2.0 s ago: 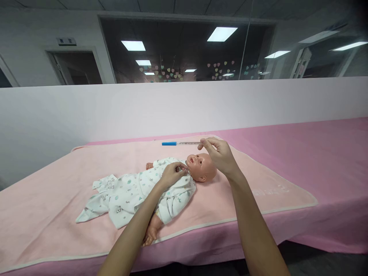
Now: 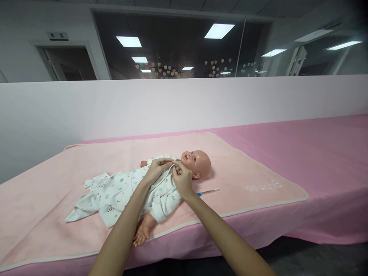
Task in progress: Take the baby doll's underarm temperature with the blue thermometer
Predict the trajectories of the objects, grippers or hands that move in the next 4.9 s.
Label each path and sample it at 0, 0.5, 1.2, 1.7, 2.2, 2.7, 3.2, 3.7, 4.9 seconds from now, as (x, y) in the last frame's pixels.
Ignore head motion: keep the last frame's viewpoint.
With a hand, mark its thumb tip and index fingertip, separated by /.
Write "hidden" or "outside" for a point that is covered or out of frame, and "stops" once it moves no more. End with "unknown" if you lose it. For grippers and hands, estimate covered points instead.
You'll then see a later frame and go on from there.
left hand: (173, 163)/(175, 161) (174, 168)/(176, 162) (172, 165)/(174, 164) (172, 165)/(171, 163) (171, 165)/(169, 160) (166, 168)/(170, 162) (164, 176)/(165, 173) (163, 179)/(164, 174) (147, 174)/(152, 168)
right hand: (175, 166)/(171, 163) (176, 167)/(173, 164) (176, 166)/(172, 166) (177, 166)/(172, 166) (173, 169)/(171, 167) (176, 165)/(174, 166) (169, 174)/(163, 171) (169, 173)/(165, 173) (167, 174)/(164, 175)

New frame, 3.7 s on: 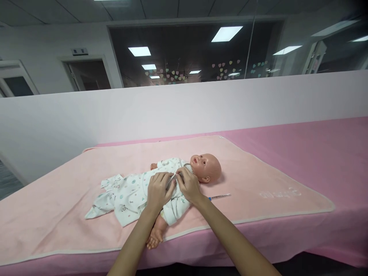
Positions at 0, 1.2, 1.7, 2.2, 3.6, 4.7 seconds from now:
left hand: (173, 181)/(174, 176) (158, 176)/(164, 171) unknown

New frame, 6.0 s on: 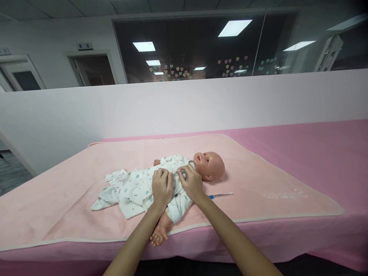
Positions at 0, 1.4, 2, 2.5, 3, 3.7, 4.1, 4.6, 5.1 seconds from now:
left hand: (171, 174)/(173, 178) (152, 185)/(156, 180) (160, 186)/(160, 183) (160, 186)/(161, 185) (158, 187)/(161, 186) (157, 186)/(161, 185) (154, 188)/(159, 185) (142, 189)/(143, 184) (160, 186)/(162, 183)
right hand: (179, 172)/(178, 172) (164, 184)/(160, 182) (163, 181)/(161, 181) (165, 182)/(160, 181) (166, 182)/(161, 179) (166, 181)/(161, 180) (166, 181)/(161, 181) (167, 181)/(166, 182) (167, 179)/(165, 182)

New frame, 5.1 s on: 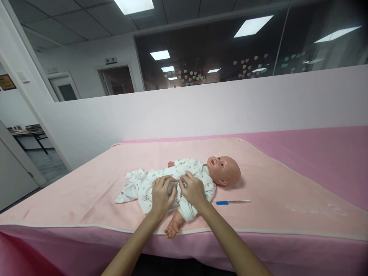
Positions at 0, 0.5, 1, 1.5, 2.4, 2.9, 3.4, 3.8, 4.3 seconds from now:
blue-tipped glass thermometer: (233, 202) (233, 202) (232, 201) (241, 193) (216, 171) (213, 180) (223, 165) (216, 174) (218, 166)
left hand: (175, 185)/(176, 183) (163, 185)/(167, 181) (169, 186)/(174, 183) (169, 188)/(174, 184) (172, 184)/(173, 186) stops
right hand: (181, 180)/(179, 182) (186, 175)/(184, 173) (242, 198)/(239, 194) (239, 187)/(243, 192) (230, 164)/(243, 177) (223, 163)/(237, 175) (223, 163)/(239, 175) stops

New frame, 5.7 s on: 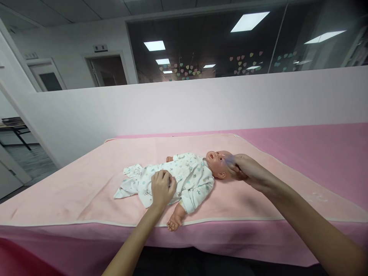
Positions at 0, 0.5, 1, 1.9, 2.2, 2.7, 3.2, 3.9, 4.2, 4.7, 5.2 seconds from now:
blue-tipped glass thermometer: (231, 161) (219, 163) (215, 165) (230, 154) (218, 164) (225, 158) (230, 184) (224, 189) (229, 188) stops
left hand: (172, 178)/(173, 180) (172, 178)/(173, 180) (172, 178)/(173, 180) (172, 178)/(173, 181) (173, 178)/(173, 180) (172, 178)/(173, 181) (172, 176)/(172, 179) (204, 165)/(206, 165) (200, 165)/(203, 164) (197, 163)/(200, 163) (197, 164)/(198, 162)
right hand: (221, 154)/(238, 168) (222, 153)/(237, 165) (220, 153)/(235, 164) (212, 157)/(226, 171) (214, 155)/(228, 170) (218, 156)/(230, 169) (242, 170)/(247, 186) (233, 177)/(236, 185) (206, 168)/(203, 168) (200, 166)/(196, 160) (201, 166)/(196, 161)

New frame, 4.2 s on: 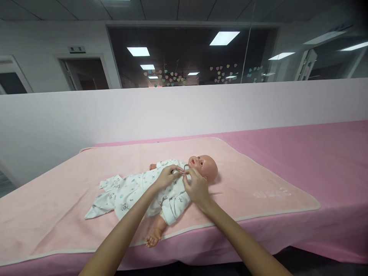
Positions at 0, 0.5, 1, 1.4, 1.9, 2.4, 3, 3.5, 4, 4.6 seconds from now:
left hand: (182, 172)/(186, 172) (179, 171)/(182, 171) (179, 172)/(180, 170) (179, 175)/(182, 174) (179, 179)/(184, 179) (172, 180)/(173, 173) (170, 181)/(172, 178) (170, 179)/(172, 178) (171, 180)/(172, 179) (154, 191)/(157, 190)
right hand: (188, 176)/(185, 176) (182, 174)/(178, 168) (183, 174)/(179, 169) (183, 175)/(181, 173) (184, 177)/(180, 175) (181, 172)/(182, 174) (184, 171)/(183, 172) (175, 181)/(168, 174) (174, 179)/(171, 176) (179, 182)/(174, 179)

